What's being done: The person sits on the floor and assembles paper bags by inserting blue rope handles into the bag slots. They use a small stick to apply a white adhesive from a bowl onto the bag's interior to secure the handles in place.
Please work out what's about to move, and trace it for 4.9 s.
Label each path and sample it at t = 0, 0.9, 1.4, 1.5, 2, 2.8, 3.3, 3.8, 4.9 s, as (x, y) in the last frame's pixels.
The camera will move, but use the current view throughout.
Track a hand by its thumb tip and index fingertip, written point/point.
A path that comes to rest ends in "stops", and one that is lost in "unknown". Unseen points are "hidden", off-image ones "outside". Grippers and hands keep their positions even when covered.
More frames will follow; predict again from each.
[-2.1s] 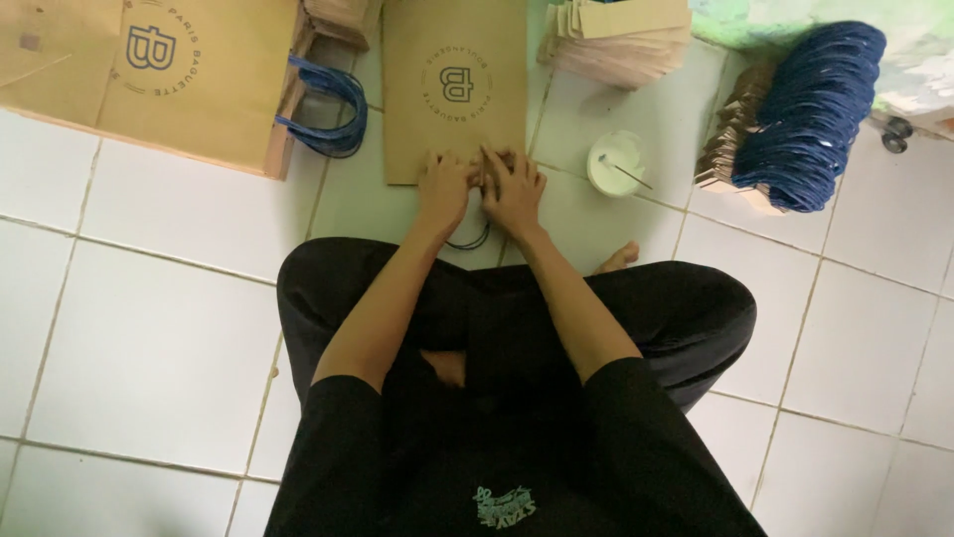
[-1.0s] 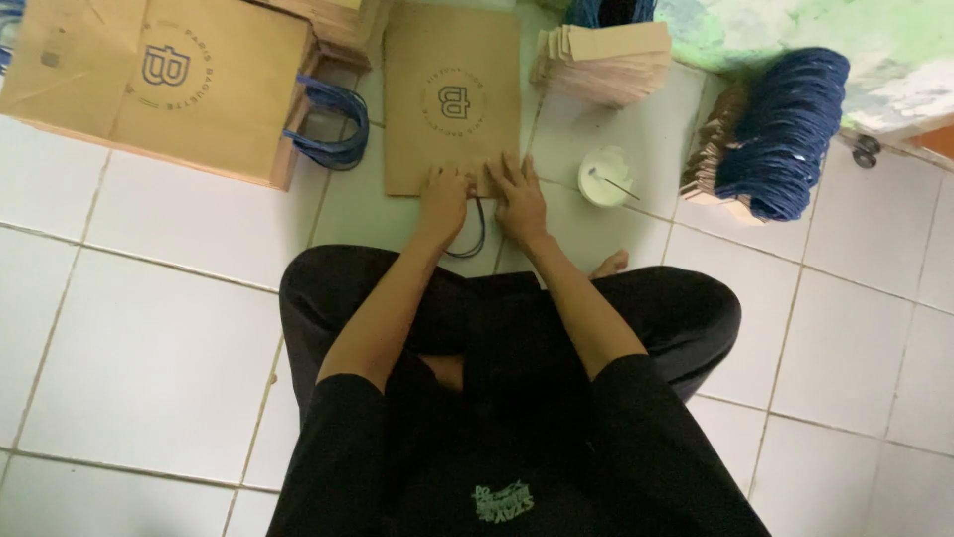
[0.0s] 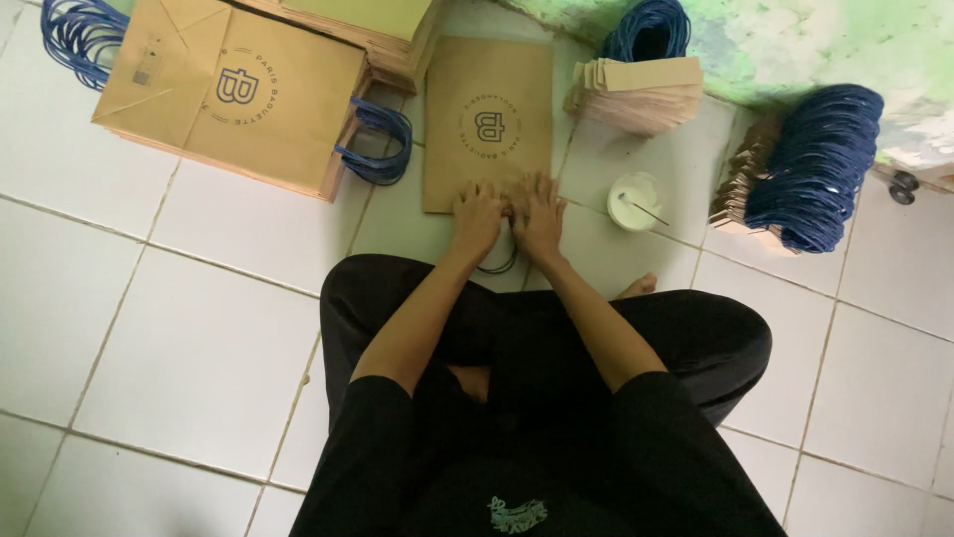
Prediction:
brown paper bag with blue handles: (487, 127) (479, 129) (479, 136) (479, 140) (483, 148) (488, 140) (473, 149) (454, 137) (300, 133)
left hand: (497, 208)/(504, 200) (470, 218)/(468, 200) (464, 219)/(464, 206) (466, 221)/(467, 211) (461, 238)/(470, 213) (468, 228)/(472, 208) (435, 215)/(428, 212) (406, 219)/(412, 210) (337, 105)/(310, 75)
right hand: (513, 206)/(523, 172) (503, 211)/(489, 192) (489, 239)/(479, 213) (484, 236)/(472, 206) (480, 244)/(467, 224) (502, 249)/(497, 221) (505, 224)/(523, 201) (477, 202)/(489, 178) (399, 197)/(368, 214)

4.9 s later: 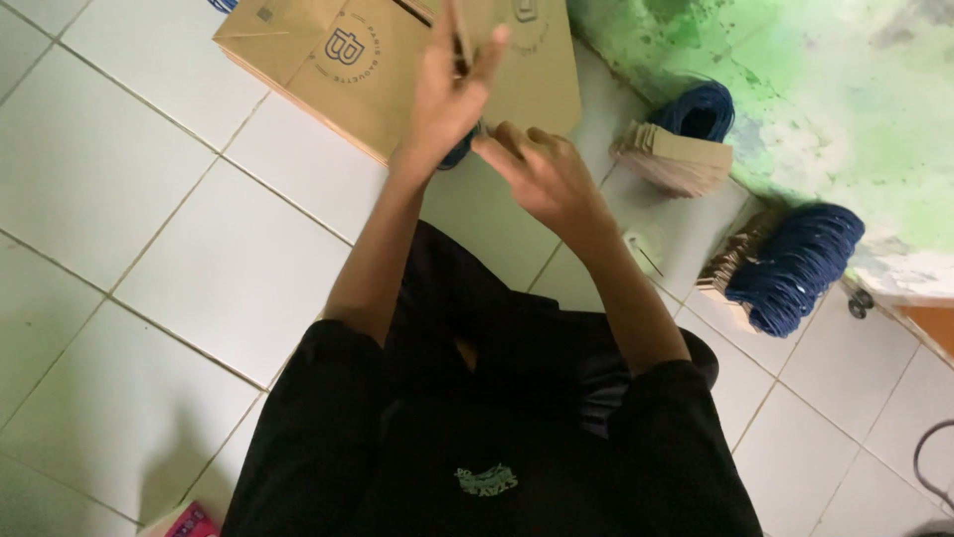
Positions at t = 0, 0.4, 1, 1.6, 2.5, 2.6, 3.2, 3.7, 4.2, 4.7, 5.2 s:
brown paper bag with blue handles: (461, 45) (344, 74) (348, 84) (346, 81) (341, 80) (341, 81) (333, 80) (311, 51) stops
brown paper bag without handles: hidden (477, 5) (477, 5) (477, 5) (477, 5) (477, 5) (467, 9) (447, 6) (471, 115) (516, 180) (537, 148)
left hand: (504, 29)/outside (329, 127)/(292, 107) (368, 154)/(318, 145) (393, 153)/(343, 132) (395, 161)/(341, 124) (392, 161)/(340, 124) (420, 182)/(326, 140) (429, 151)/(401, 124) (470, 168)/(446, 127) (480, 217)/(459, 175) (502, 191)/(498, 153)
right hand: (523, 141)/(490, 147) (404, 169)/(411, 132) (458, 134)/(457, 121) (446, 129)/(442, 109) (450, 106)/(422, 73) (451, 108)/(421, 73) (472, 84)/(487, 60) (485, 55)/(497, 75) (476, 233)/(484, 226) (525, 259)/(546, 238) (532, 234)/(548, 213)

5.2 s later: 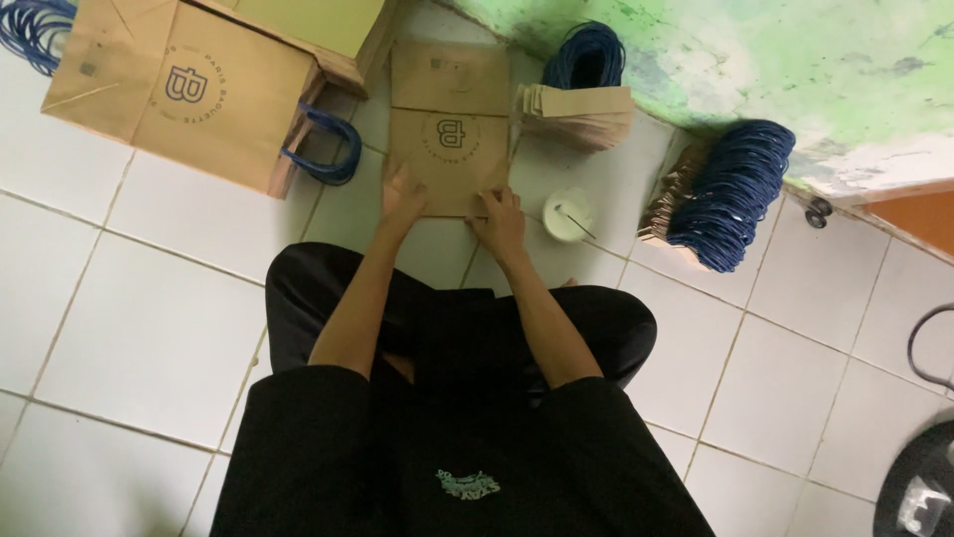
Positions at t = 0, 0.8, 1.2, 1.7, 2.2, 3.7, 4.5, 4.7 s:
brown paper bag without handles: (449, 130) (463, 103) stops
blue rope handle on paper strip: hidden (594, 103) (595, 102) (607, 96) (596, 102) (575, 113) (465, 171) (464, 173)
blue rope handle on paper strip: hidden hidden hidden (606, 100) (594, 109) (574, 120) (465, 165) (464, 167)
left hand: (427, 183)/(413, 144) (547, 124)/(552, 90) (552, 120)/(559, 95) (558, 112)/(566, 94) (559, 113)/(570, 88) (522, 119)/(528, 90) (436, 174)/(430, 158) (440, 172)/(437, 155)
right hand: (468, 219)/(479, 194) (638, 123)/(656, 99) (630, 118)/(649, 95) (663, 96)/(667, 91) (642, 104)/(650, 97) (628, 116)/(637, 96) (494, 174)/(497, 151) (488, 176)/(496, 149)

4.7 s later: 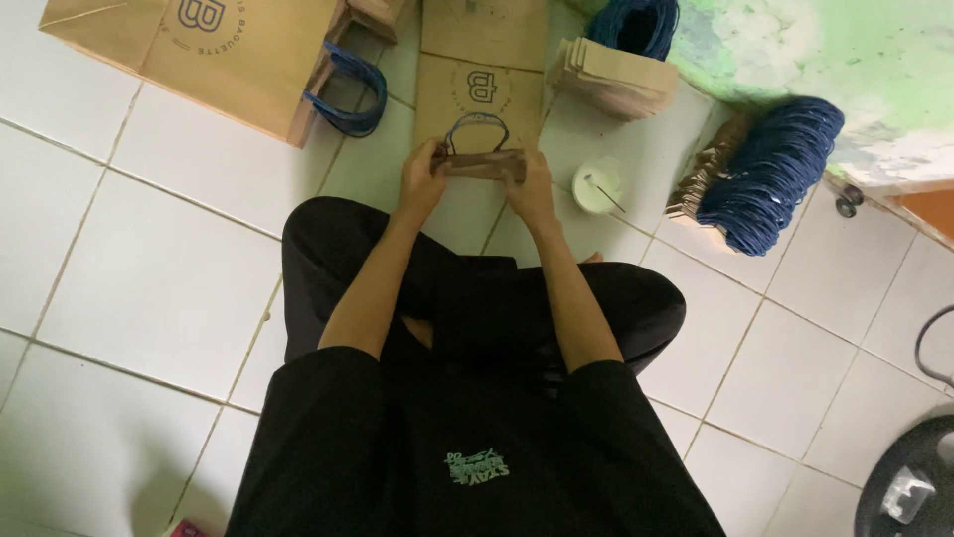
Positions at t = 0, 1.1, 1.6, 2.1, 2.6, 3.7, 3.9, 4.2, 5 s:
blue rope handle on paper strip: (479, 164) (483, 165) (488, 157) (497, 153) (484, 157) stops
right hand: (504, 169)/(514, 141) (509, 155)/(510, 141) (503, 154)/(519, 131) (526, 141)/(532, 137) (499, 146)/(504, 141) (506, 162)/(504, 145) (508, 158)/(506, 143) (503, 161)/(512, 127) (511, 155)/(518, 144)

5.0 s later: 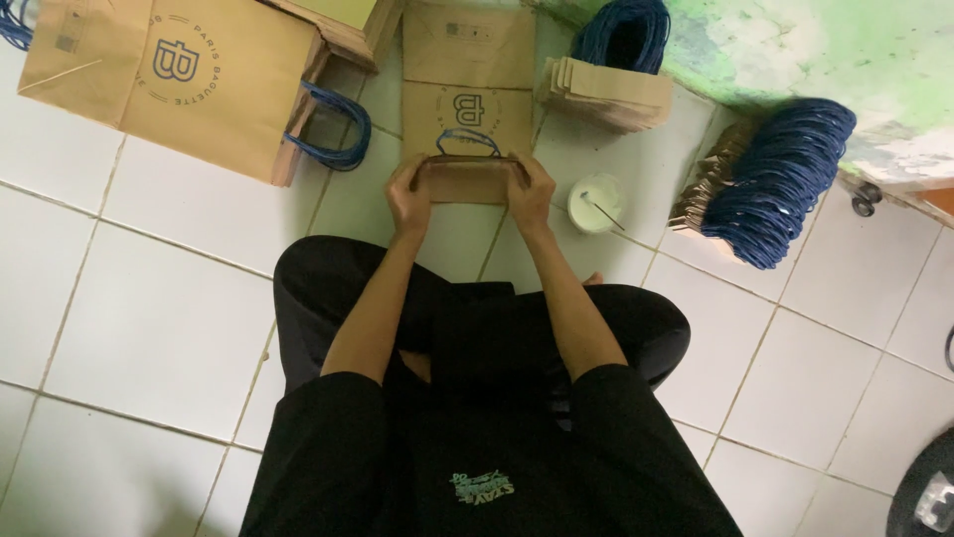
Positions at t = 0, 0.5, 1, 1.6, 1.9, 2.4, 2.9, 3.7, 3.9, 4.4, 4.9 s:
blue rope handle on paper strip: (470, 166) (469, 163) (468, 165) (471, 166) (478, 169) (495, 157) (504, 131) (505, 132) (507, 135) (514, 143) (535, 145)
blue rope handle on paper strip: (470, 160) (469, 157) (468, 159) (471, 163) (479, 167) (497, 154) (507, 121) (499, 119) (499, 113) (516, 117) (532, 118)
thin glue stick: (604, 213) (604, 213) (604, 213) (604, 213) (604, 213) (604, 213) (604, 213) (604, 213) (604, 213) (604, 213) (633, 178)
small white glue bowl: (596, 204) (596, 204) (596, 204) (596, 204) (596, 204) (596, 204) (596, 204) (596, 204) (596, 204) (596, 204) (652, 161)
left hand: (427, 163)/(427, 151) (426, 163)/(424, 148) (423, 164)/(419, 153) (426, 162)/(427, 151) (445, 167)/(440, 152) (470, 151)/(464, 134) (480, 119)/(477, 105) (468, 124)/(468, 87) (453, 108)/(460, 78) (470, 143)/(480, 121) (472, 142)/(481, 120)
right hand: (504, 161)/(510, 149) (504, 162)/(514, 145) (509, 164)/(514, 153) (510, 155)/(515, 144) (505, 161)/(512, 143) (518, 155)/(526, 141) (523, 123)/(530, 113) (531, 119)/(547, 118) (532, 134)/(550, 144) (536, 182)/(537, 177) (634, 156)/(645, 127)

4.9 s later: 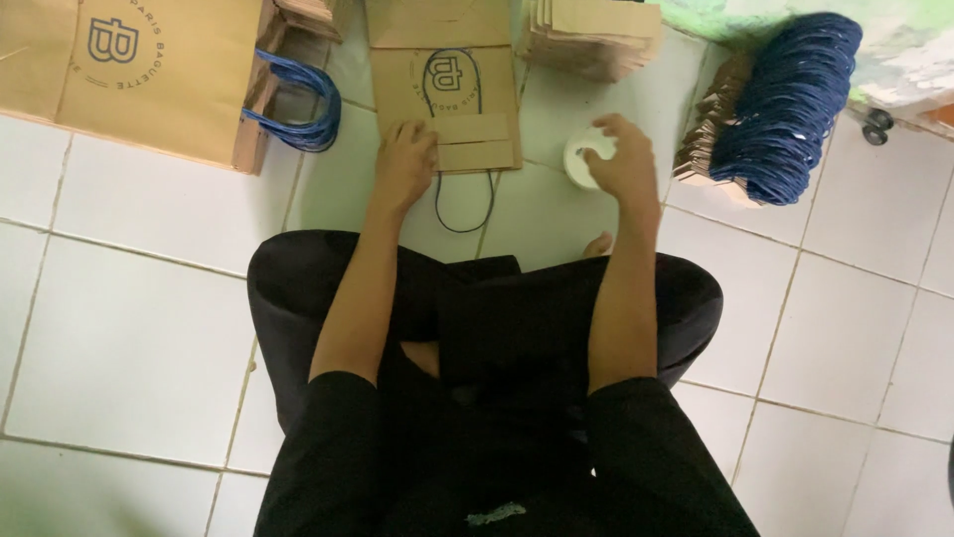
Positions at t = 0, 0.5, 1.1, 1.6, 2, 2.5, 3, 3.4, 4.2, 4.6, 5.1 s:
thin glue stick: (575, 177) (595, 149) (595, 135) (601, 113) (619, 120) (617, 122) (620, 114) (625, 115) (484, 113) (511, 110) (490, 117)
small white glue bowl: (592, 158) (578, 140) stops
left hand: (430, 160)/(435, 138) (443, 158)/(444, 139) (444, 161)/(446, 139) (444, 159)/(446, 137) (446, 160)/(446, 138) (446, 157)/(442, 138) (439, 157)/(439, 141) (439, 160)/(436, 139) (450, 174)/(442, 148) (448, 171)/(439, 151) (448, 171)/(439, 163)
right hand: (586, 154)/(593, 125) (588, 152)/(627, 115) (586, 142)/(591, 129) (586, 108)/(589, 107) (606, 113)/(609, 106) (621, 117)/(619, 107) (623, 107)/(624, 100) (627, 109)/(623, 101) (488, 121)/(491, 114) (519, 116)/(520, 109) (500, 121)/(500, 117)

